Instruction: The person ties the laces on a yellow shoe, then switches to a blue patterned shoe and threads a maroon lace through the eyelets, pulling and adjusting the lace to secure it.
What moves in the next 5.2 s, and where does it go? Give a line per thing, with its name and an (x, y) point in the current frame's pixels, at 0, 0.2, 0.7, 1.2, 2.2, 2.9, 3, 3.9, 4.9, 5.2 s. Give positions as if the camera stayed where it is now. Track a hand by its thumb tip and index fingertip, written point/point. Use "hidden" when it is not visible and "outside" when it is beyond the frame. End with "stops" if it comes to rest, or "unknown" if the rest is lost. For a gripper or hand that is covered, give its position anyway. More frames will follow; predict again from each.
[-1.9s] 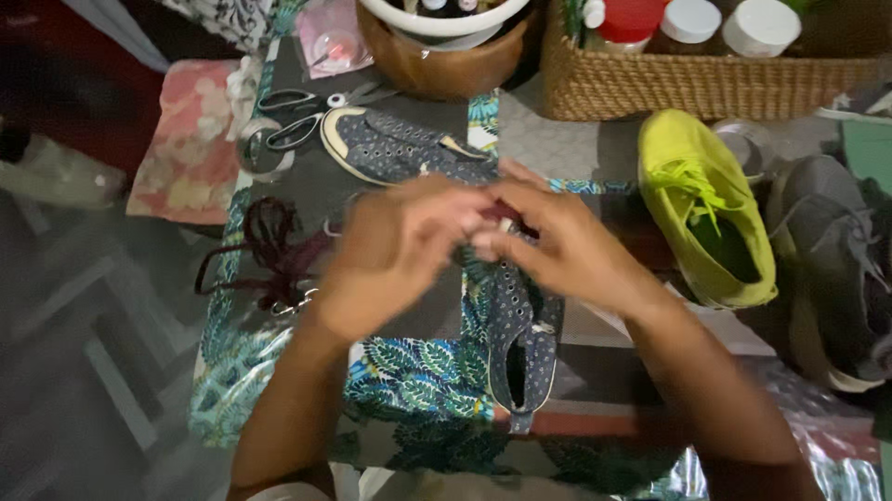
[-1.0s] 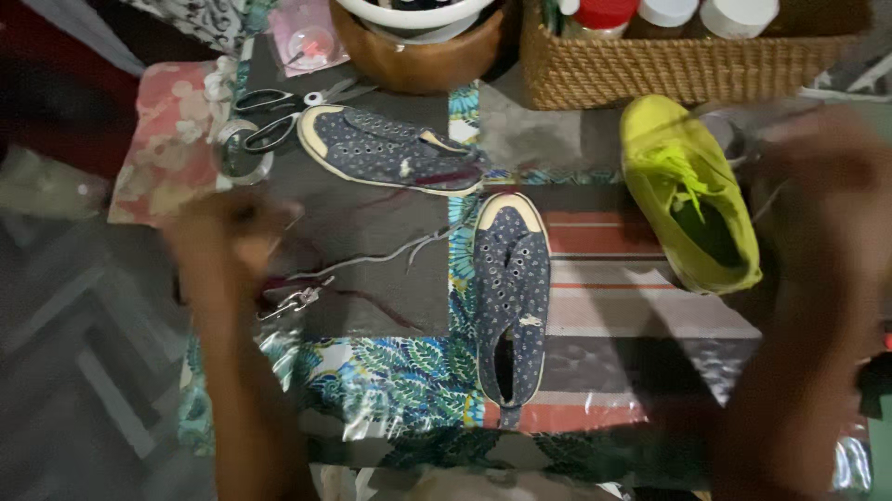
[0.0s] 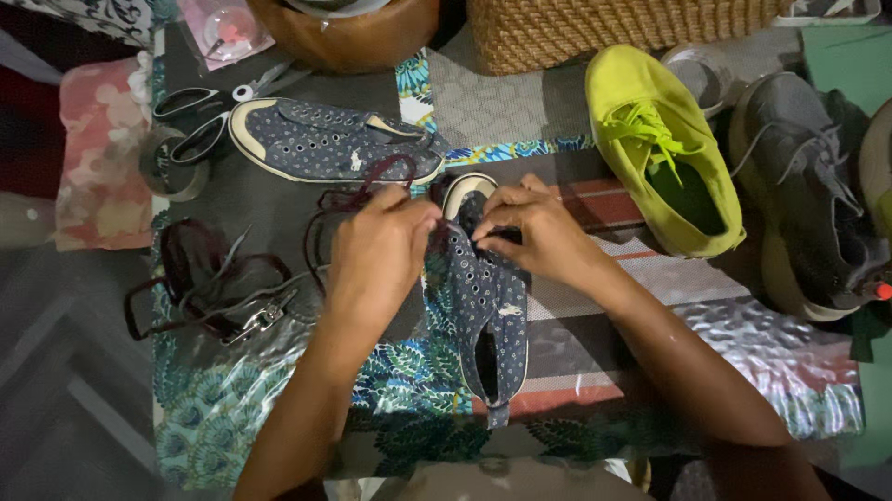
blue patterned canvas shoe: (486, 292) (487, 291) (487, 293) (492, 293) (501, 293) (509, 292) (510, 292) (509, 296) (501, 305) (501, 305)
maroon shoelace: (365, 198) (368, 197) (363, 199) (360, 200) (357, 204) (353, 202) (355, 202) (351, 207) (507, 249) (510, 253)
left hand: (438, 226)/(438, 220) (443, 237)/(434, 237) (451, 239)/(440, 239) (481, 232)/(478, 209) (481, 237)/(479, 231) (496, 235)/(491, 233) (496, 239)/(489, 236) (502, 248)/(498, 233) (359, 300)/(372, 296) (354, 330)/(351, 318)
right hand: (485, 251)/(477, 238) (478, 253)/(475, 236) (478, 257)/(470, 236) (484, 240)/(483, 223) (526, 256)/(516, 260) (532, 243)/(517, 233) (528, 245)/(510, 219) (529, 231)/(532, 221) (646, 166)/(649, 166) (612, 173)/(619, 167)

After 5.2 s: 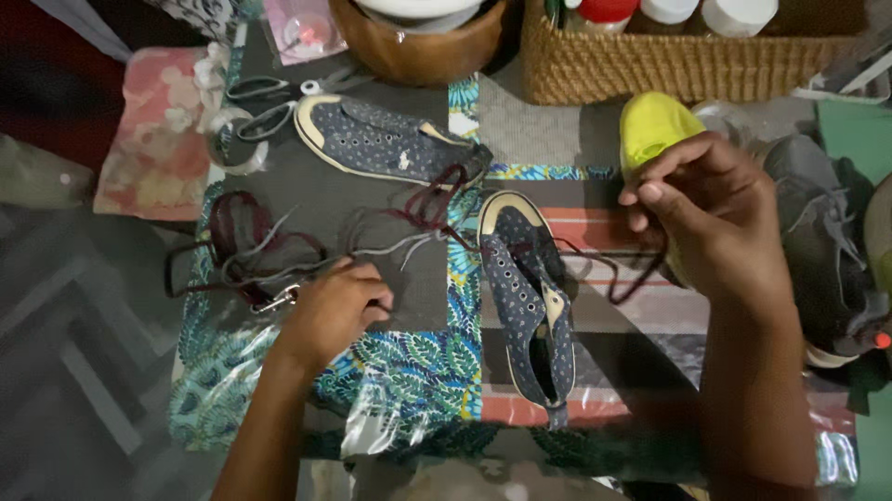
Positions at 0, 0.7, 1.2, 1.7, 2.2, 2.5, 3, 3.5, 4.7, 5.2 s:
blue patterned canvas shoe: (527, 302) (527, 302) (527, 302) (527, 302) (543, 300) (542, 312) (537, 270) (539, 280) (524, 275) (531, 284)
maroon shoelace: (551, 246) (566, 220) (614, 241) (601, 211) (605, 76) (648, 227) (450, 314) (496, 90) (494, 187) (506, 170)
left hand: (385, 316)/(383, 304) (564, 236)/(553, 219) (370, 241)/(368, 225) (561, 248)/(561, 153) outside (824, 276)/(831, 304) outside outside (479, 215)/(479, 199) (492, 115)/(518, 118)
right hand: (648, 182)/(655, 177) (574, 219)/(573, 206) (866, 147)/(861, 157) (638, 158)/(641, 139) (559, 250)/(536, 226) (535, 235)/(532, 204) (545, 206)/(540, 187) (538, 218)/(543, 203) (532, 218)/(532, 198) (531, 197)/(541, 182)

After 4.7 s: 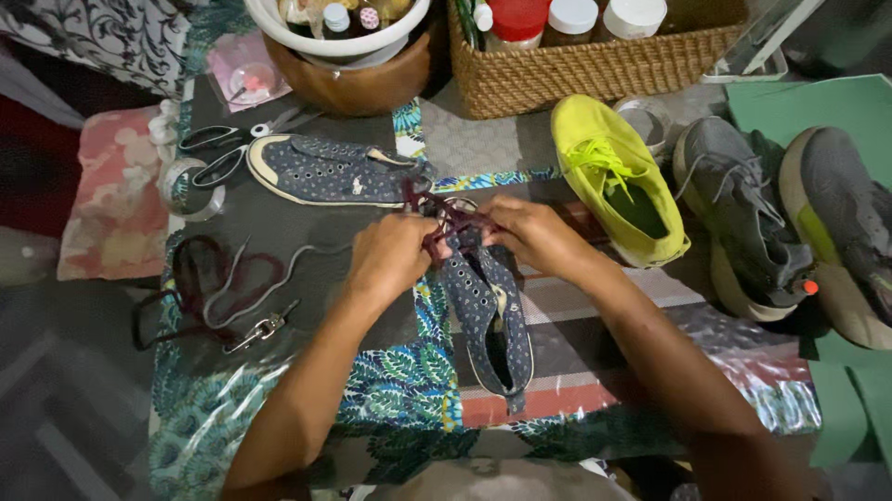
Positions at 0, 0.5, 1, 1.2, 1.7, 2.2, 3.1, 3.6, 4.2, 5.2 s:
maroon shoelace: (449, 220) (454, 204) (481, 84) (493, 146) (562, 136) (542, 212) (602, 234) (531, 205) (490, 236) (465, 262)
left hand: (437, 247)/(436, 232) (433, 157)/(456, 157) outside (467, 55)/(446, 45) (466, 204)/(468, 216) (449, 189)/(459, 209) (491, 218)/(493, 159) (501, 191)/(497, 178) (339, 141)/(347, 140) (448, 270)/(442, 256)
right hand: (488, 245)/(486, 226) (482, 226)/(491, 211) (461, 143)/(456, 159) (500, 64)/(495, 90) outside/(743, 11) (661, 142)/(636, 168) (738, 152)/(695, 176) (522, 189)/(513, 215) (627, 153)/(610, 158) (502, 279)/(505, 264)

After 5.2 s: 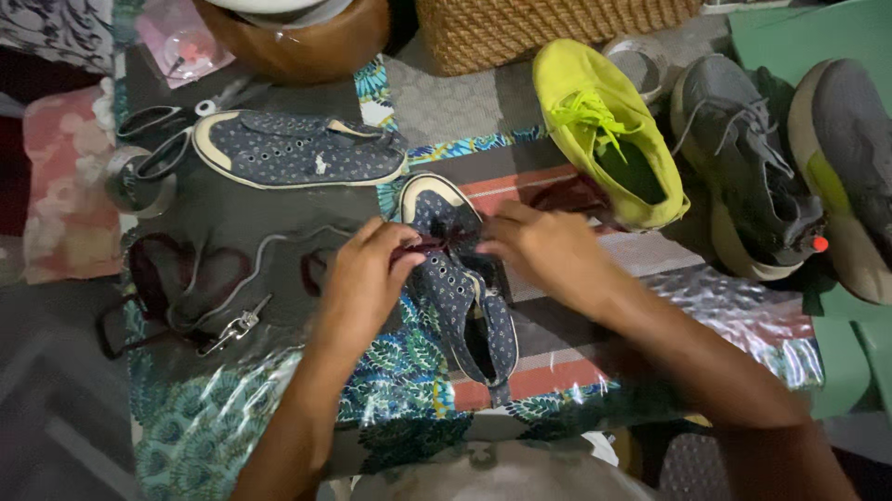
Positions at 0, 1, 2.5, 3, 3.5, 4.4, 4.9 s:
maroon shoelace: (443, 242) (444, 239) (435, 232) (436, 233) (436, 235) (430, 222) (470, 252)
left hand: (424, 255)/(416, 239) (410, 262)/(396, 260) (409, 251)/(410, 241) (418, 256)/(412, 240) (429, 254)/(419, 235) (451, 294)/(452, 266) (450, 292)/(461, 274)
right hand: (486, 258)/(489, 240) (482, 252)/(487, 240) (453, 277)/(440, 246) (450, 267)/(437, 245) (442, 260)/(439, 244) (494, 276)/(494, 268) (513, 418)/(500, 386)

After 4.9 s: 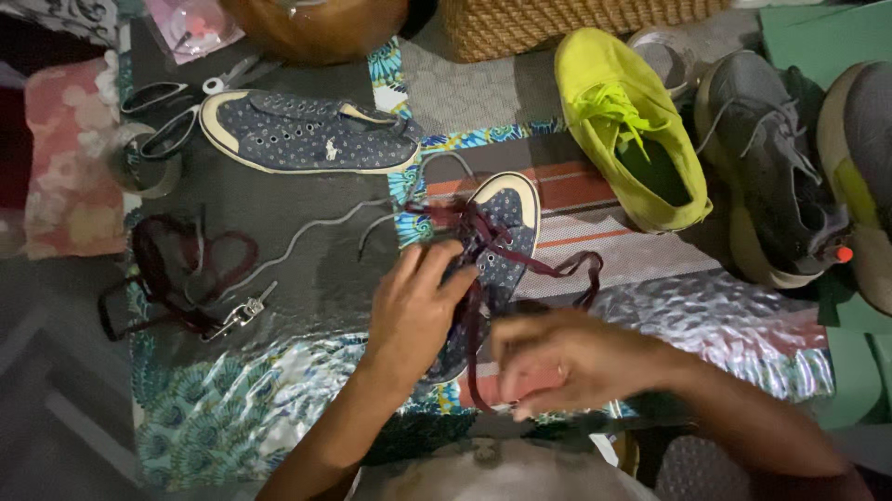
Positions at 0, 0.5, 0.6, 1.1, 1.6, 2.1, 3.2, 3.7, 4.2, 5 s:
maroon shoelace: (485, 248) (469, 242) (469, 243) (468, 225) (471, 232) (466, 237) (464, 227) (467, 232) (471, 239) (470, 242)
left hand: (461, 288)/(473, 269) (442, 334)/(458, 328) (406, 352)/(428, 349) (441, 212)/(436, 207) (478, 284)/(443, 263) (455, 329)/(455, 316) (446, 267)/(442, 263) (460, 301)/(453, 286) (463, 357)/(461, 348) (447, 415)/(454, 405)
right hand: (522, 422)/(510, 389) (482, 287)/(502, 207) (481, 287)/(503, 208) (489, 241)/(499, 221) (492, 253)/(499, 234) (488, 234)/(484, 218) (487, 247)/(487, 224) (487, 247)/(489, 219) (484, 249)/(493, 230) (484, 249)/(492, 232)

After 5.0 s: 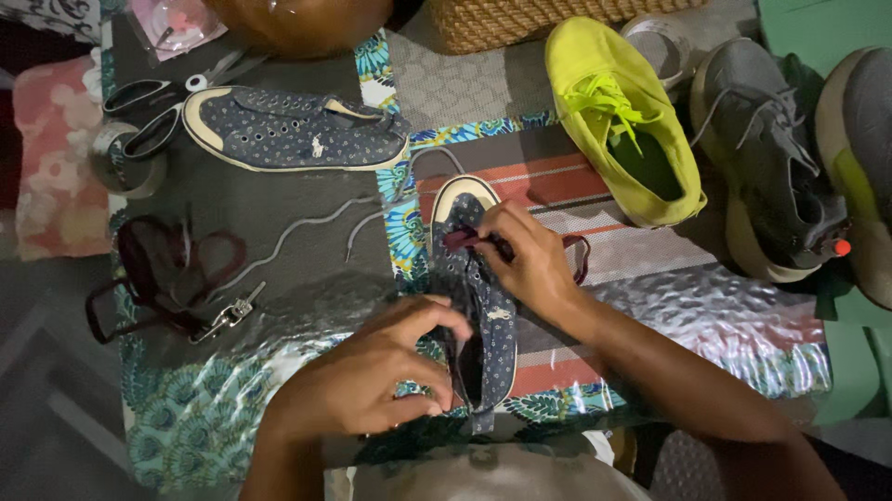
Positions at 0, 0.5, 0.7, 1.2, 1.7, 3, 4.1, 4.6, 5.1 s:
blue patterned canvas shoe: (474, 295) (474, 284) (475, 291) (492, 289) (492, 289) (462, 283) (465, 283) stops
maroon shoelace: (464, 241) (467, 233) (467, 237) (512, 237) (553, 252) (494, 243) (490, 246) (479, 234) (478, 233)
left hand: (438, 420)/(446, 410) (462, 412)/(462, 401) (447, 417)/(450, 409) (443, 313)/(446, 293) (551, 271)/(570, 229) (477, 285)/(460, 224) (486, 284)/(470, 232) (464, 241)/(464, 214) (472, 241)/(465, 210)
right hand: (480, 248)/(487, 231) (479, 241)/(486, 223) (482, 245)/(489, 220) (712, 255)/(733, 198) (563, 247)/(573, 227) (508, 266)/(507, 239) (511, 265)/(499, 246) (496, 249)/(500, 239) (507, 251)/(494, 231)

